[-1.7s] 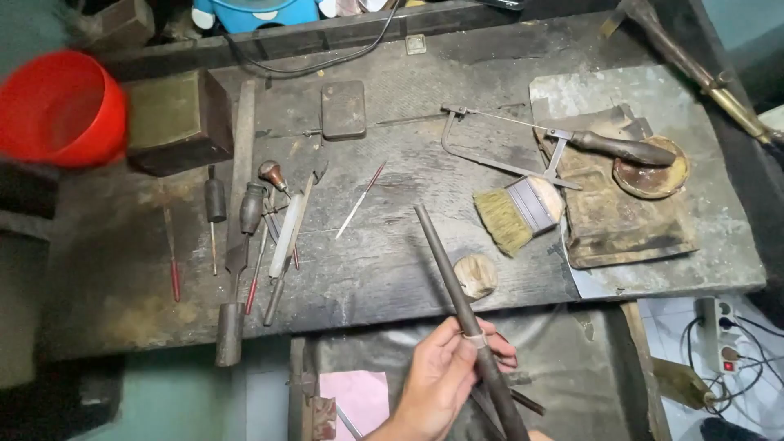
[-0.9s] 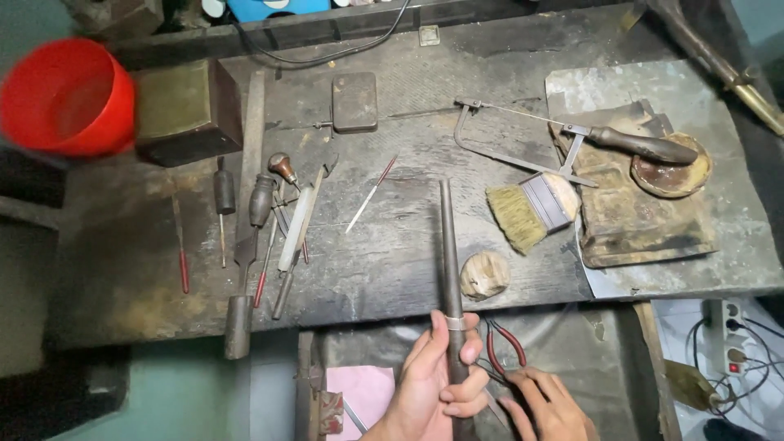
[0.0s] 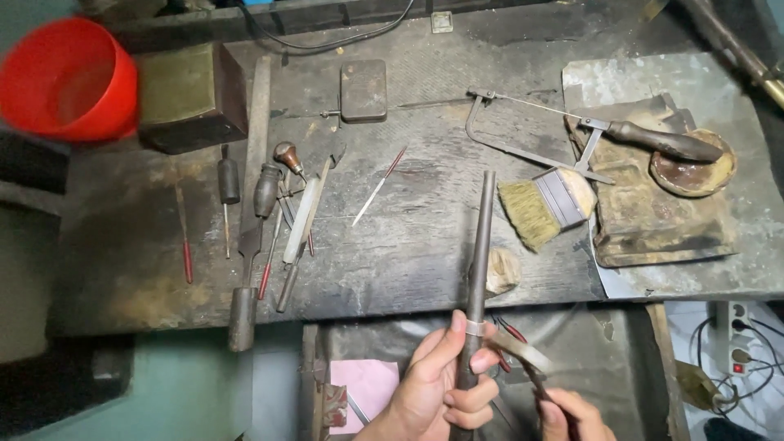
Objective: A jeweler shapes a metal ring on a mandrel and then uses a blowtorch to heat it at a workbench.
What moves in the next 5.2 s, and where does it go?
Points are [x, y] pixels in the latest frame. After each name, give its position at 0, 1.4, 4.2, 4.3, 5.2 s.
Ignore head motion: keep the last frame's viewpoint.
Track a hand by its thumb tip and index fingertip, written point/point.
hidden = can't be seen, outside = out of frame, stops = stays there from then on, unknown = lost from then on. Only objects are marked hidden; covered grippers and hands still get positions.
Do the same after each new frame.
small jeweler's hammer: [539, 386] hidden [590, 428] [542, 384] [537, 373]
left hand: [457, 315]/[499, 335] [457, 322]/[491, 342] [463, 322]/[495, 348] [462, 320]/[492, 347] [456, 313]/[478, 341]

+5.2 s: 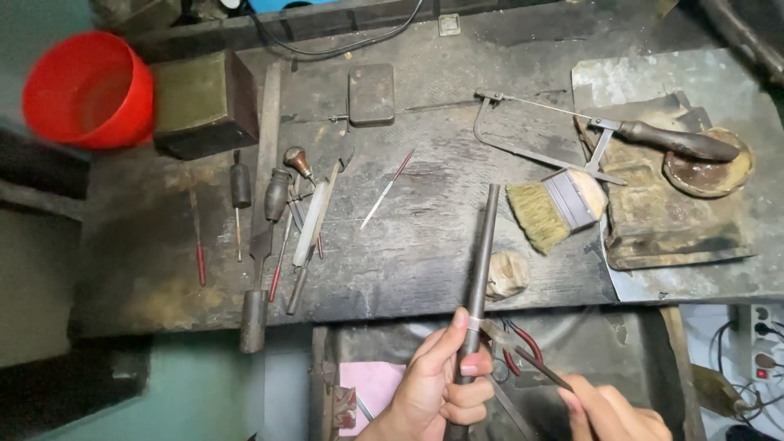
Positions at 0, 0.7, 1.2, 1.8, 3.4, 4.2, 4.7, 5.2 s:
tapered steel ring mandrel: [473, 328] [477, 326] [482, 332] [481, 330] hidden [748, 195] stops
silver ring: [473, 323] [477, 329] [482, 339] [479, 337] [425, 286] [511, 302] stops
small jeweler's hammer: [545, 371] [591, 399] [584, 389] [572, 372] [555, 349] [555, 349] hidden hidden
left hand: [463, 310]/[485, 338] [461, 313]/[495, 339] [465, 318]/[497, 345] [464, 321]/[505, 348] [434, 303]/[433, 272] [509, 322]/[502, 291] [507, 312]/[509, 289] [505, 318]/[506, 287]
right hand: [573, 367]/[564, 358] [593, 403]/[577, 387] unknown

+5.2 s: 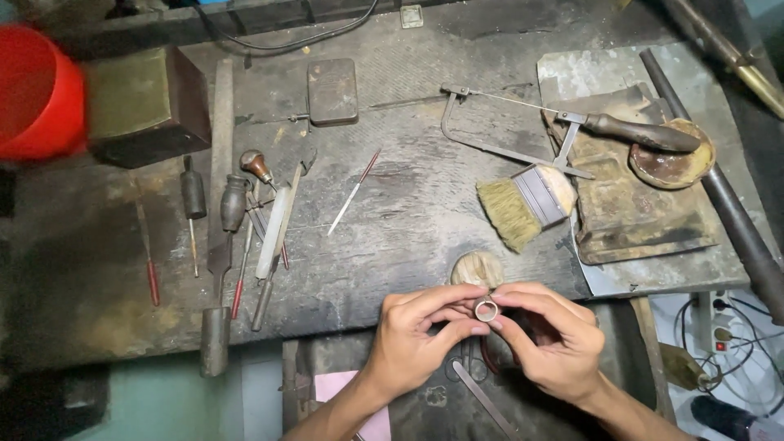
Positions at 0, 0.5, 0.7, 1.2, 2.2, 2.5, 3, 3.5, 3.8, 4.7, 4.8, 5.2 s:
silver ring: [486, 310] [475, 315] [476, 310] [476, 302] [494, 330] [500, 334] [476, 320] [475, 328] [465, 319] [650, 213] [641, 212] [637, 211]
left hand: [483, 325]/[483, 293] [485, 323]/[469, 309] [483, 319]/[472, 301] [479, 311]/[480, 287] [495, 340]/[479, 289] [497, 340]/[481, 287] [478, 332]/[467, 286] [485, 327]/[469, 297] [482, 318]/[459, 291] [500, 347]/[486, 308] [498, 344]/[487, 307] [498, 351]/[488, 313]
right hand: [491, 318]/[497, 299] [492, 317]/[488, 307] [493, 316]/[490, 304] [501, 317]/[509, 291] [569, 429]/[536, 308] [564, 431]/[532, 309] [652, 370]/[538, 269] [486, 343]/[489, 327] [495, 329]/[498, 315] [649, 219]/[647, 214] [647, 221]/[645, 213] [536, 240]/[549, 173]

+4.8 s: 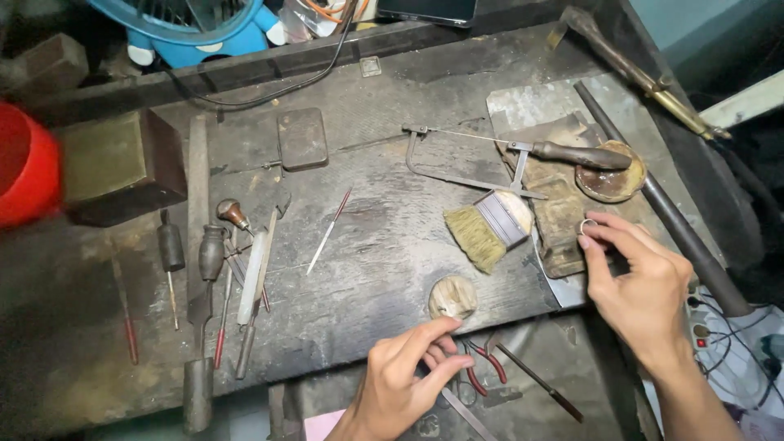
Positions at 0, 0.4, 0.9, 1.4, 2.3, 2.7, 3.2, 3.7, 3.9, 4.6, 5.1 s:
silver ring: [589, 227] [586, 225] [586, 225] [586, 225] [586, 225] [586, 225] [586, 225] [599, 178] stops
wide paintbrush: [490, 228] [480, 228] [424, 227] [406, 226] stops
jeweler's saw: [521, 152] [521, 152] [521, 152] [521, 153] [245, 289] [258, 296] stops
worn soldering block: [576, 206] [576, 206] [576, 206] [576, 206] [576, 206] [576, 206] [576, 202] [571, 156] stops
round crucible dish: [610, 174] [610, 174] [610, 174] [610, 174] [610, 174] [610, 174] [610, 174] [598, 123] stops
brass blowtorch: [641, 77] [641, 77] [641, 77] [641, 77] [641, 77] [641, 77] [641, 77] [641, 77] [641, 77] [651, 79] outside
left hand: [473, 365]/[459, 330] [474, 372]/[461, 336] [471, 373]/[460, 340] [480, 403]/[468, 373] [493, 437]/[501, 385] [480, 422]/[496, 403] [477, 435]/[498, 420] [476, 414]/[491, 403] [469, 412]/[492, 403] [520, 412]/[515, 392] [763, 433]/[736, 350]
right hand: [593, 235]/[591, 228] [499, 261]/[502, 200] [473, 243]/[406, 197] [572, 172]/[584, 153] [283, 315]/[299, 307] [359, 338]/[349, 303] [639, 230]/[649, 228] [652, 161]/[657, 165] [674, 144]/[699, 143] [717, 123]/[716, 130] [773, 347]/outside

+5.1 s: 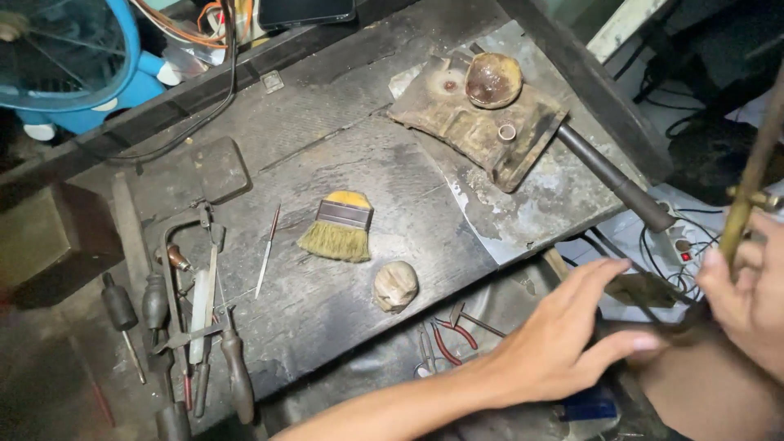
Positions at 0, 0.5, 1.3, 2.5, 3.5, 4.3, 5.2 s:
brass blowtorch: [751, 184] [547, 220] [591, 221] [605, 231] [603, 245] [634, 228] [641, 233]
blue lighter: [588, 409] [588, 409] hidden [566, 159] [552, 300] [527, 303] [527, 303]
red-handled needle file: [268, 250] [268, 250] [268, 250] [268, 250] [268, 250] [268, 250] [244, 256]
left hand: [652, 344]/[633, 270] [591, 283]/[613, 285] [627, 300]/[590, 259] [651, 328]/[632, 316] [651, 336]/[628, 314] [651, 387]/[605, 311] [248, 281]/[247, 289]
right hand: [701, 253]/[720, 212] [631, 364]/[632, 350] unknown

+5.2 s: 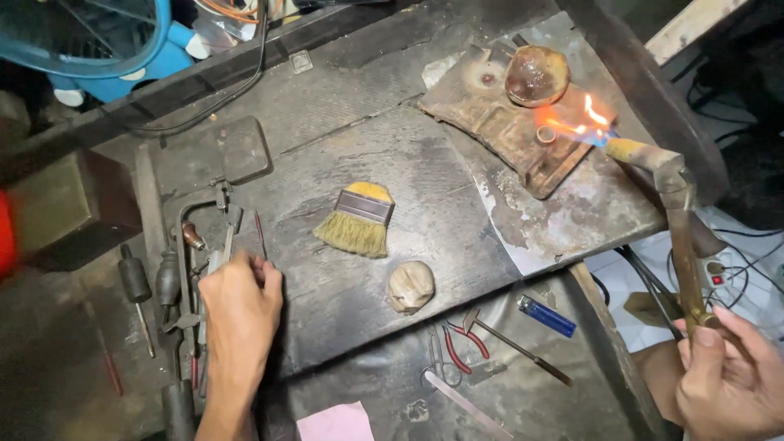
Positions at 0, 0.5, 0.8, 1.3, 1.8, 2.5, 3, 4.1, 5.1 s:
wide paintbrush: [358, 218] [358, 218] [358, 218] [359, 219] [266, 216] [273, 216] stops
brass blowtorch: [684, 255] [697, 244] [673, 251] [662, 242] [662, 244] [652, 247] [645, 246] [649, 249] [651, 252]
red-handled needle file: [261, 239] [200, 268] [208, 273] stops
left hand: [263, 265]/[261, 272] [216, 298]/[211, 299] [381, 331]/[377, 313] [383, 254]/[348, 212] [311, 242]/[277, 227] [411, 303]/[402, 295] [408, 298]/[398, 296] [406, 305]/[404, 297] [404, 301]/[407, 293]
right hand: [707, 318]/[721, 310] [721, 318]/[734, 301] [704, 314]/[730, 311] [687, 310]/[708, 307] [690, 311]/[710, 308] [688, 313]/[702, 306] [675, 309]/[689, 301] [685, 318]/[696, 312] [685, 315]/[698, 309]

